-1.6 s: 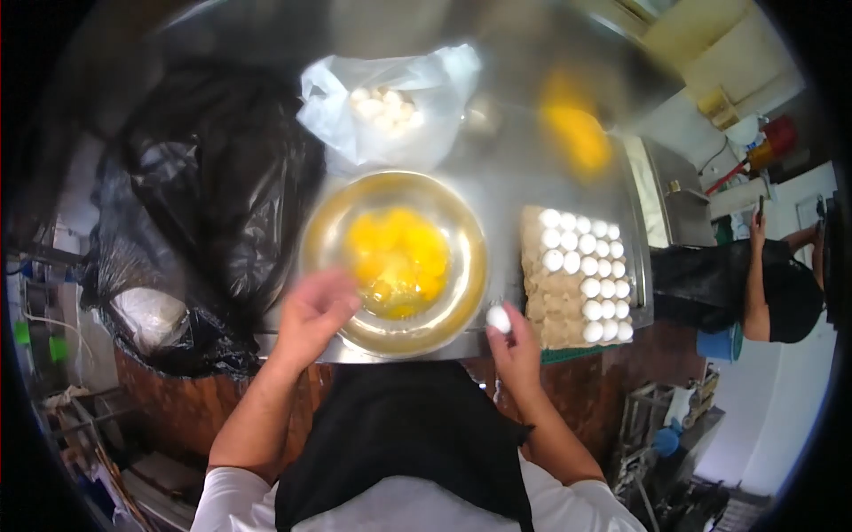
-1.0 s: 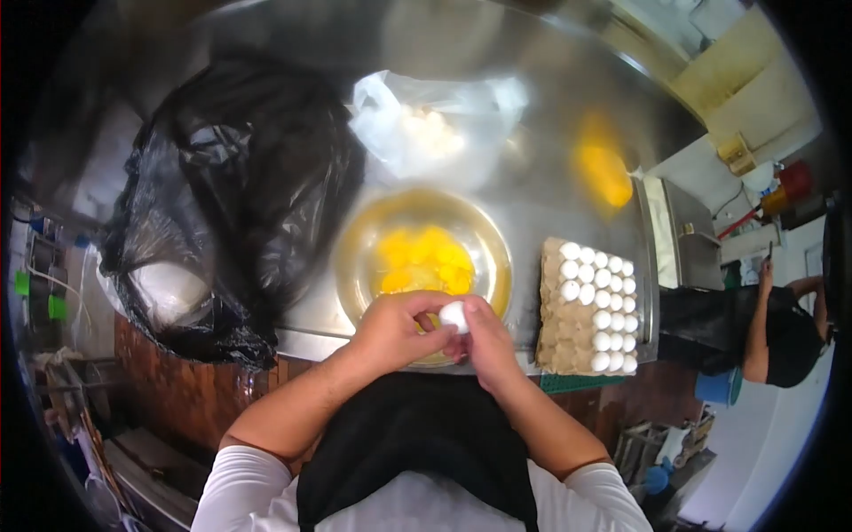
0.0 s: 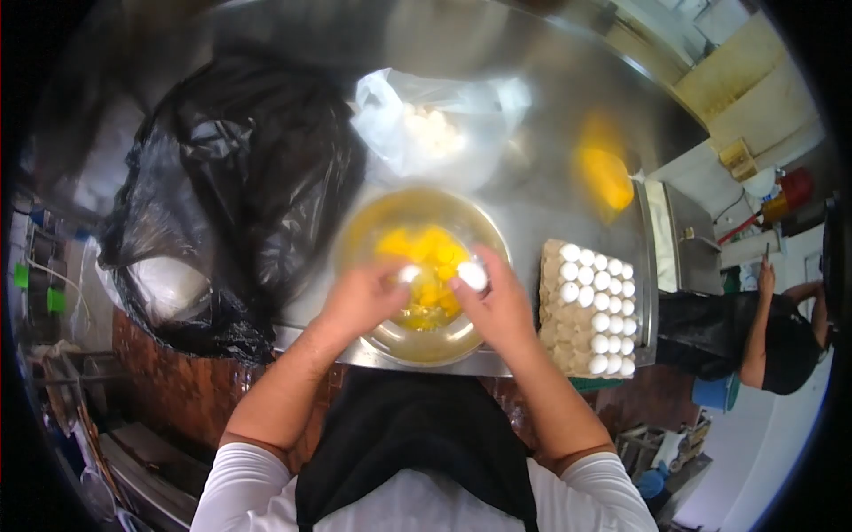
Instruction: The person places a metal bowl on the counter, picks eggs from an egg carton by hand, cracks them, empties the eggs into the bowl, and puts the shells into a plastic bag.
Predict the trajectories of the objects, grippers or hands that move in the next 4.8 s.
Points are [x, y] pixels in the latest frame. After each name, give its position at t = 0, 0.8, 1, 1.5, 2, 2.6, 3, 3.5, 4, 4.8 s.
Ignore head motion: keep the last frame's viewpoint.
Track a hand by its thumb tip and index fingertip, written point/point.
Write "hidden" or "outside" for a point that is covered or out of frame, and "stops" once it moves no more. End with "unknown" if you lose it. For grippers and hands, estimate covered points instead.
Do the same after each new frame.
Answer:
white egg: [586, 295] [588, 296] [589, 296] [590, 297] [588, 298] [538, 341] [509, 352] [469, 330] [445, 318] [452, 291]
left hand: [403, 289]/[406, 270] [368, 316]/[360, 286] [355, 315]/[349, 293] [395, 305]/[395, 280] [377, 317]/[378, 294] [390, 310]/[391, 290] [385, 313]/[388, 290] [455, 343]/[462, 310] [439, 335]/[440, 307] [436, 306]/[435, 281]
right hand: [460, 278]/[478, 255] [473, 153]/[493, 140] [550, 238]/[555, 225] [591, 310]/[591, 288] [587, 312]/[590, 290] [550, 339]/[531, 337] [504, 359]/[519, 339] [495, 317]/[463, 315] [463, 305]/[441, 308] [457, 287]/[457, 282]

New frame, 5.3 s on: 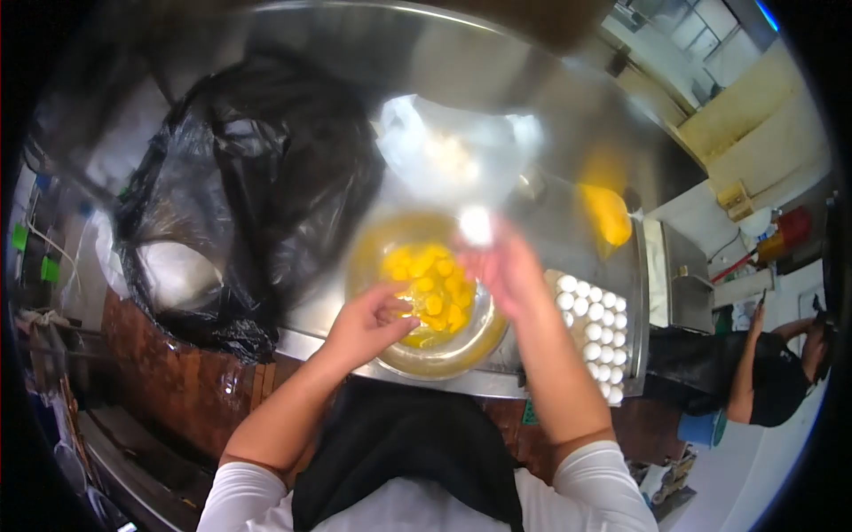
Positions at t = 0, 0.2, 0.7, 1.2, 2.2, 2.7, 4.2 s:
white egg: [565, 319] [565, 319] [565, 318] [571, 320] [507, 368] [477, 335] [477, 282]
left hand: [413, 327]/[406, 288] [397, 345]/[395, 313] [393, 341]/[392, 316] [404, 351]/[403, 324] [401, 350]/[407, 323] [464, 351]/[471, 320] [392, 341]/[391, 308]
right hand: [496, 217]/[468, 219] [526, 154]/[512, 156] [570, 325]/[571, 305] [566, 331]/[579, 314] [500, 371]/[515, 357] [499, 328]/[473, 325] [494, 270]/[475, 269]

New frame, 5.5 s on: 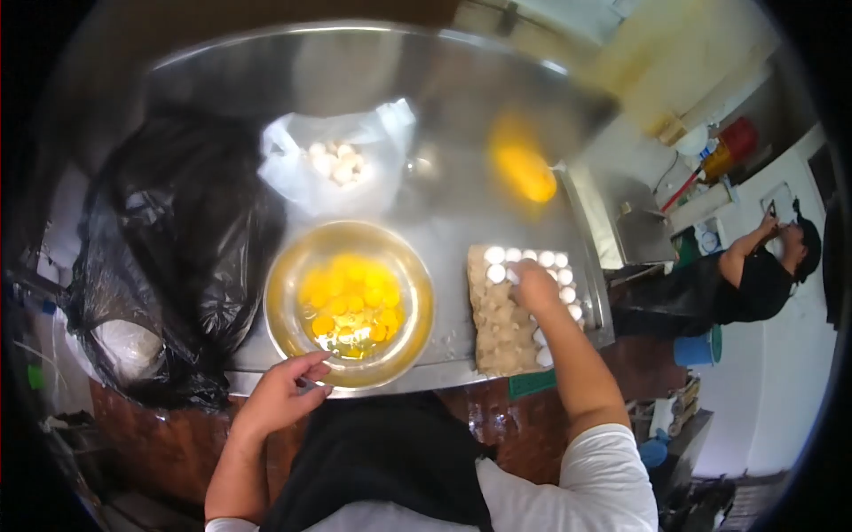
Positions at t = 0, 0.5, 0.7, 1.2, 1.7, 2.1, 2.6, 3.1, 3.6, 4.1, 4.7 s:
white egg: [514, 274] [520, 274] [479, 325] [446, 359] [386, 343] [362, 342] [367, 333] [363, 333] [367, 328] [360, 327] [363, 321]
left hand: [325, 394]/[324, 357] [322, 383]/[318, 353] [321, 364]/[321, 338] [327, 358]/[330, 333] [374, 360]/[374, 326] [368, 357]/[368, 327] [372, 344]/[372, 320] [367, 340]/[368, 324] [366, 338]/[359, 329] [362, 334]/[359, 321] [357, 334]/[358, 326]
right hand: [523, 281]/[513, 265] [527, 268]/[518, 273] [495, 319]/[479, 320] [445, 369]/[455, 348] [416, 328]/[389, 332] [389, 322]/[369, 333] [388, 316]/[372, 329] [384, 316]/[368, 331] [390, 312]/[370, 325] [384, 312]/[364, 320] [386, 308]/[364, 319]

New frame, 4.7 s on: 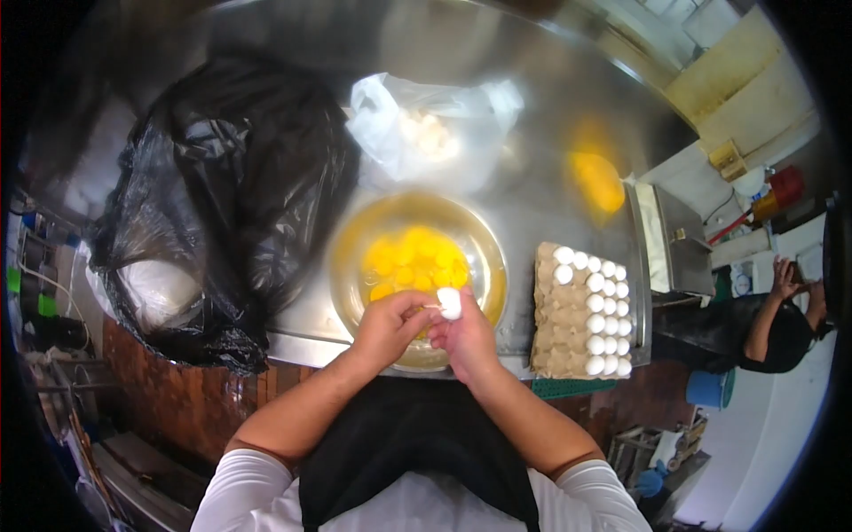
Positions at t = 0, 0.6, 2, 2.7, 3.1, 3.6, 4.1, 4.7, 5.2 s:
white egg: [449, 302] [480, 278] hidden hidden hidden hidden hidden hidden hidden
white egg: [563, 274] [563, 274] [563, 274] [612, 305] [532, 349] [515, 348] [469, 333] [443, 317] [446, 308]
white egg: [563, 255] [563, 255] [563, 255] [551, 252] [542, 250] [399, 332] [431, 338] [419, 325] [411, 309]
left hand: [432, 314]/[433, 306] [410, 304]/[409, 303] [558, 268]/[564, 256] [568, 257]/[571, 251] [543, 252]/[548, 230] [417, 314]/[425, 295] [461, 355]/[464, 322] [442, 331]/[441, 309] [430, 315]/[437, 297]
right hand: [465, 291]/[438, 299] [482, 275]/[480, 262] [586, 267]/[582, 250] [619, 300]/[611, 296] [535, 353]/[540, 336] [515, 354]/[521, 336] [492, 322]/[463, 323] [459, 302]/[439, 313] [457, 300]/[449, 303]

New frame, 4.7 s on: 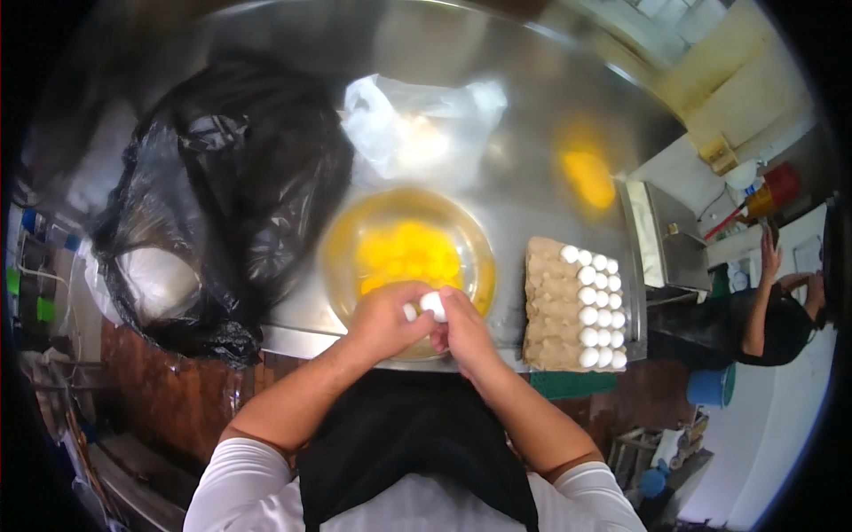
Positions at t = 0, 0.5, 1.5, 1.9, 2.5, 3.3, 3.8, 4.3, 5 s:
white egg: [409, 313] [402, 297] [359, 310] [393, 320] [500, 344] [450, 307] [434, 294] [427, 285] [432, 235]
left hand: [431, 318]/[430, 297] [420, 303]/[426, 286] [385, 302]/[365, 267] [368, 269]/[398, 270] [397, 288]/[403, 278] [444, 322]/[447, 295] [430, 303]/[431, 284] [412, 291]/[418, 276] [402, 280]/[394, 227]
right hand: [447, 289]/[428, 301] [445, 287]/[438, 292] [471, 119]/[435, 142] [392, 342]/[391, 298] [495, 350]/[508, 330] [469, 293]/[444, 299] [448, 279]/[427, 292] [441, 273]/[424, 286] [448, 217]/[427, 219]

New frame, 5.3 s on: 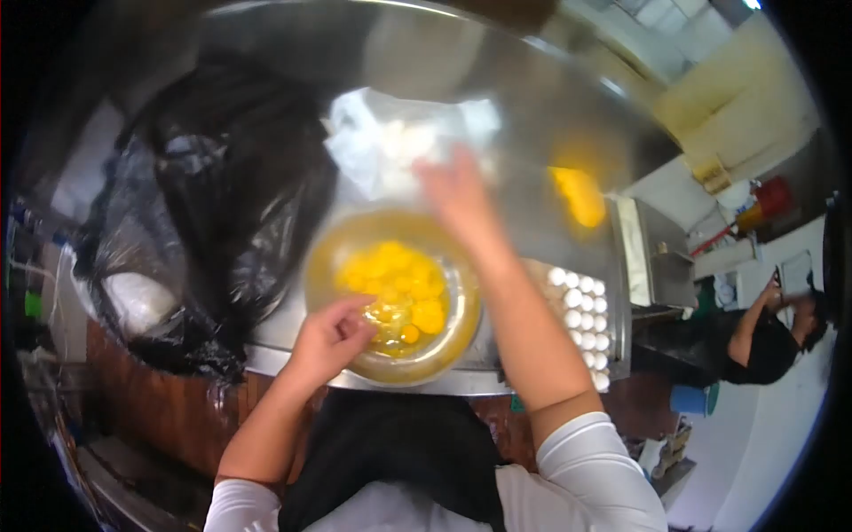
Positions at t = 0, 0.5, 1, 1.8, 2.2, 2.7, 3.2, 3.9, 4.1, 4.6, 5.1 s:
white egg: [556, 277] [556, 276] [571, 276] [490, 365] [450, 347] [422, 334] [415, 321] [407, 297] [421, 204] hidden hidden
left hand: [370, 335]/[369, 301] [375, 331]/[373, 304] [368, 334]/[368, 307] [380, 334]/[385, 307] [439, 361]/[447, 329] [419, 348]/[423, 322] [403, 329]/[407, 311] [400, 318]/[390, 283] [380, 322]/[361, 284] [363, 347]/[352, 314] [380, 347]/[379, 317]
right hand: [427, 167]/[446, 156] [560, 285]/[554, 270] [570, 283]/[572, 276] [483, 376]/[496, 354] [478, 334]/[442, 330] [439, 322]/[417, 323] [427, 312]/[413, 314] [421, 272]/[395, 288] [435, 182]/[408, 194] [414, 143]/[407, 122] [588, 273]/[593, 254]

